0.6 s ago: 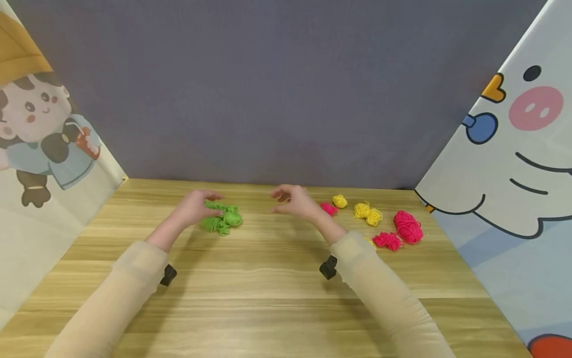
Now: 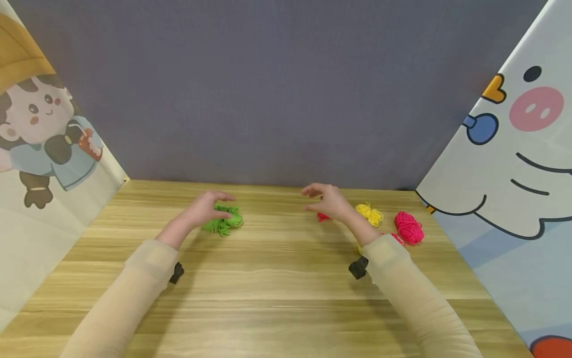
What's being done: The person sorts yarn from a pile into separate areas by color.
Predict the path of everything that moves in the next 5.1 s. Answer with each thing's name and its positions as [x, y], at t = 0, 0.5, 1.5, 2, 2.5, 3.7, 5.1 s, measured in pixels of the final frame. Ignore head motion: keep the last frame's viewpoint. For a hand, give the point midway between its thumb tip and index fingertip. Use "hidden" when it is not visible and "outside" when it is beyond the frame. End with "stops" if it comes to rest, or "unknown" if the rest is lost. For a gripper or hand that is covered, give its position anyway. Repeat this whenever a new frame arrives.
small pink yarn ball: [324, 215] [324, 215] [326, 212] [326, 211] [326, 211] [320, 209] [298, 208]
left hand: [234, 209] [237, 215] [239, 221] stops
right hand: [303, 202] [320, 204] [331, 208] [327, 211] [328, 212] [322, 209] [300, 210]

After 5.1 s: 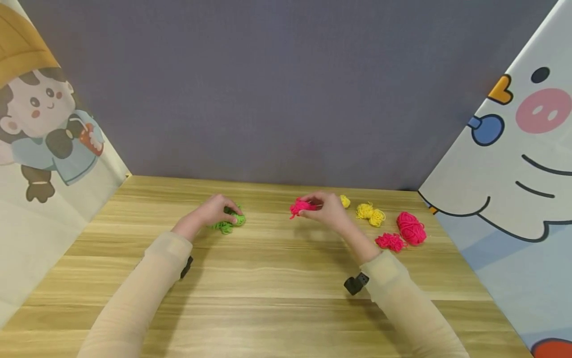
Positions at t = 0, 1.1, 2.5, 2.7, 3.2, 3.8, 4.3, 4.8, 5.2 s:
small pink yarn ball: [301, 207] [273, 231] [253, 248] stops
left hand: [241, 219] [241, 220] [240, 220] [240, 220] [241, 220] [244, 214] [246, 211] [248, 218] [252, 225]
right hand: [302, 208] [275, 234] [253, 252] [252, 253] [252, 253] [271, 244] [292, 237] [319, 232] [343, 228]

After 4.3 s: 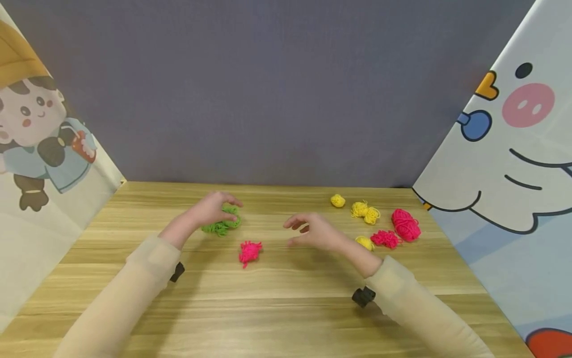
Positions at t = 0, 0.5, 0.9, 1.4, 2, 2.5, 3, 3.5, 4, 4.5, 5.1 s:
left hand: [241, 213] [243, 220] [247, 227] [251, 236] [257, 251] [255, 255] [252, 257] stops
right hand: [287, 237] [313, 231] [338, 227] [366, 227] [383, 230] [387, 234] [388, 238] [388, 241] [388, 241] [388, 239] [388, 234]

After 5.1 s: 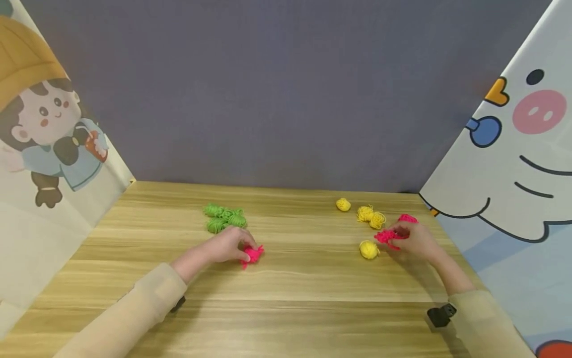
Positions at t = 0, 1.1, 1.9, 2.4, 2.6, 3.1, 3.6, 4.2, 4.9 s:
loose medium pink yarn bundle: [388, 237] [370, 228] [345, 232] [322, 241] [313, 247] [294, 256] [280, 262] [267, 267] [260, 272]
right hand: [393, 239] [375, 230] [350, 235] [327, 243] [318, 249] [298, 258] [282, 264] [271, 269] [264, 274]

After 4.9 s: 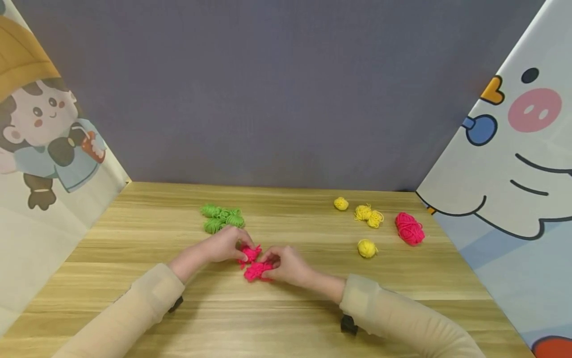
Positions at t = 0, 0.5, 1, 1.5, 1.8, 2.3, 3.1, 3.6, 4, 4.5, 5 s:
left hand: [252, 259] [252, 259] [252, 258] [254, 252] [254, 252] [254, 253] [258, 266] [259, 273] [262, 276] stops
right hand: [262, 273] [263, 274] [274, 264] [296, 250] [311, 242] [345, 231] [400, 216] [418, 217] [421, 219] [420, 221] [412, 223]

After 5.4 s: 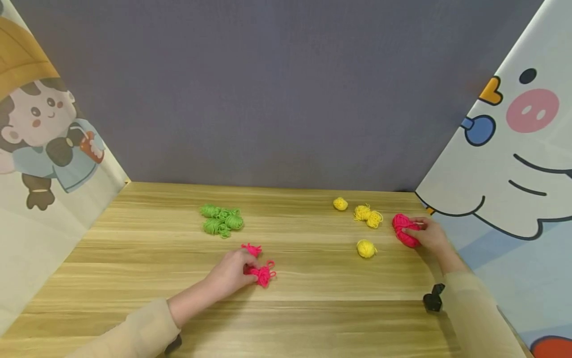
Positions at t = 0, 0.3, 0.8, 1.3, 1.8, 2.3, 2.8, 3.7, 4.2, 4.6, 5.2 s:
large pink yarn skein: [406, 231] [406, 231] [406, 232] [406, 231] [406, 224] [399, 216] [387, 211] [355, 218] [330, 231] [312, 240] [291, 252]
right hand: [412, 227] [413, 228] [414, 229] [414, 227] [413, 219] [406, 211] [394, 206] [361, 213] [335, 228] [316, 238] [294, 250]

